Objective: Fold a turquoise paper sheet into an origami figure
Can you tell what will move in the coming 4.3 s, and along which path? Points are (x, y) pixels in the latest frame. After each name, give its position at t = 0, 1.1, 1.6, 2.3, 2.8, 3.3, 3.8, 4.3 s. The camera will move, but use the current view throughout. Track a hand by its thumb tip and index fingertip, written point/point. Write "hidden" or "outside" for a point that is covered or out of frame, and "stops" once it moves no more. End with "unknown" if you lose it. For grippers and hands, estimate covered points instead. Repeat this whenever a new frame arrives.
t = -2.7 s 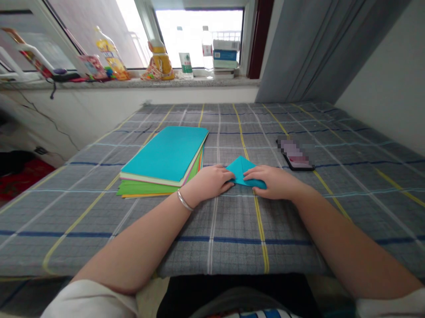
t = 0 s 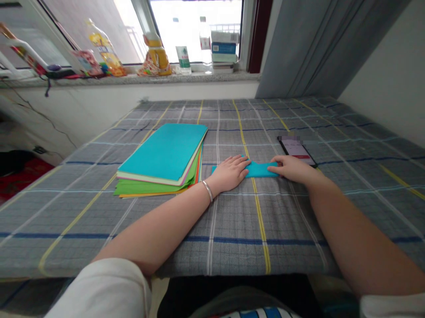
folded turquoise paper: (254, 170) (251, 169) (252, 168) (254, 169) (250, 168) (246, 167) (239, 166) (239, 168)
right hand: (268, 169)/(271, 170) (253, 171)/(255, 169) (251, 174)/(253, 167) (270, 174)/(261, 165) (279, 169)/(270, 165) (252, 173)/(250, 172) stops

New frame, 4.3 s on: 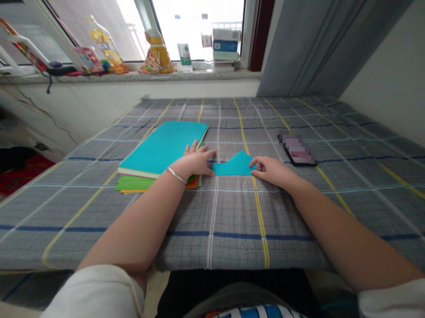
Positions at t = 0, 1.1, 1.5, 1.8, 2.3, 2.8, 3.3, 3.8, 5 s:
folded turquoise paper: (239, 165) (244, 158) (243, 156) (242, 153) (243, 152) (244, 154) (244, 157) (245, 157) (240, 156)
left hand: (213, 176)/(216, 152) (243, 164)/(238, 167) (238, 160)/(234, 163) (231, 156)/(228, 160) (229, 155)/(227, 159) (233, 158)/(232, 160) (241, 161)/(239, 164) (236, 160)/(235, 161) (216, 158)/(217, 157)
right hand: (252, 173)/(250, 168) (250, 164)/(246, 166) (255, 160)/(252, 160) (265, 156)/(261, 155) (272, 154)/(268, 153) (255, 158)/(253, 154) (248, 162)/(248, 164) (253, 160)/(253, 162) (261, 161)/(259, 161)

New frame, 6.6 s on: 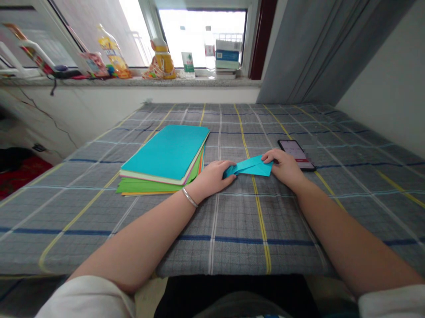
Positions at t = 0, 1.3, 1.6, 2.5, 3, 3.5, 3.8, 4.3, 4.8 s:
left hand: (235, 176)/(237, 168) (227, 176)/(232, 160) (228, 178)/(233, 164) (236, 180)/(235, 171) (231, 180)/(235, 170) (229, 179)/(237, 169) (229, 179)/(236, 170) (227, 179)/(238, 167) (228, 185)/(234, 184)
right hand: (269, 166)/(265, 165) (242, 185)/(237, 183) (236, 182)/(238, 181) (238, 178)/(241, 181) (243, 178)/(237, 183) (247, 181)/(240, 185) (253, 181)/(248, 186) (243, 182)/(237, 179) (243, 181)/(238, 180)

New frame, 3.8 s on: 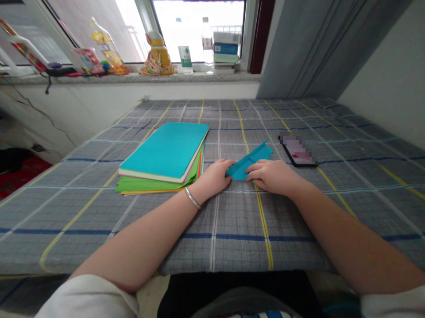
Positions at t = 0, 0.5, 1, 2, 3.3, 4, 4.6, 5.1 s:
folded turquoise paper: (249, 162) (252, 158) (255, 156) (253, 157) (252, 164) (248, 155) (238, 156) (237, 160)
left hand: (229, 176)/(237, 167) (227, 176)/(238, 164) (228, 183)/(234, 181) (222, 179)/(223, 184) (232, 174)/(232, 173) (230, 164)/(229, 161) (227, 163)/(230, 157) (228, 168)/(233, 162)
right hand: (254, 178)/(249, 182) (243, 178)/(238, 176) (243, 178)/(239, 177) (245, 178)/(240, 177) (259, 171)/(254, 163) (260, 159)/(258, 147) (248, 171)/(246, 159) (244, 173)/(242, 159)

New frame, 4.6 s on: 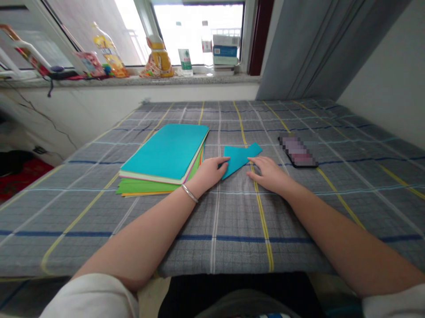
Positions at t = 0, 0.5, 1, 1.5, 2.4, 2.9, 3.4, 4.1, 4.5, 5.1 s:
folded turquoise paper: (238, 157) (237, 162) (238, 158) (230, 157) (239, 167) (232, 156) stops
left hand: (227, 164)/(230, 159) (228, 170)/(233, 163) (239, 179)/(242, 177) (248, 181)/(247, 178) (238, 170)/(239, 158) (241, 178)/(249, 167) (242, 178)/(249, 168) stops
right hand: (248, 172)/(246, 160) (244, 174)/(242, 160) (244, 178)/(240, 165) (247, 174)/(237, 166) (245, 196)/(242, 183) (245, 181)/(249, 181) (245, 180)/(249, 180) (255, 179)/(249, 184) (254, 182)/(246, 186) (258, 183)/(251, 185)

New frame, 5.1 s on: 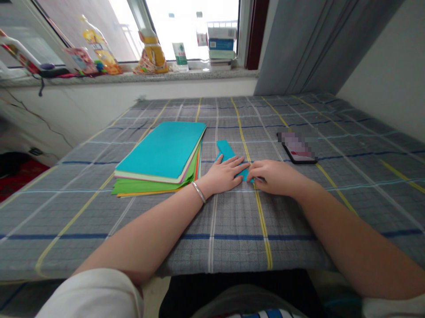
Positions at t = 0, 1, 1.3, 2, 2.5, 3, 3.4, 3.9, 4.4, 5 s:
folded turquoise paper: (229, 154) (228, 154) (227, 153) (228, 156) (229, 156) (229, 156) (230, 156) (236, 163) (232, 157) (239, 167)
left hand: (243, 177)/(249, 165) (246, 177)/(242, 173) (243, 176)/(243, 176) (242, 181)/(246, 183) (237, 182)/(243, 182) (235, 187)/(245, 185) (230, 178)/(237, 181) (234, 170)/(236, 160) (227, 158)/(215, 137) (236, 169)/(241, 166)
right hand: (256, 180)/(249, 182) (249, 178)/(250, 176) (251, 179)/(246, 184) (261, 179)/(251, 187) (262, 177)/(258, 185) (252, 182)/(249, 179) (251, 180)/(252, 181) (240, 177)/(247, 170) (241, 177)/(251, 175) (258, 157)/(254, 155)

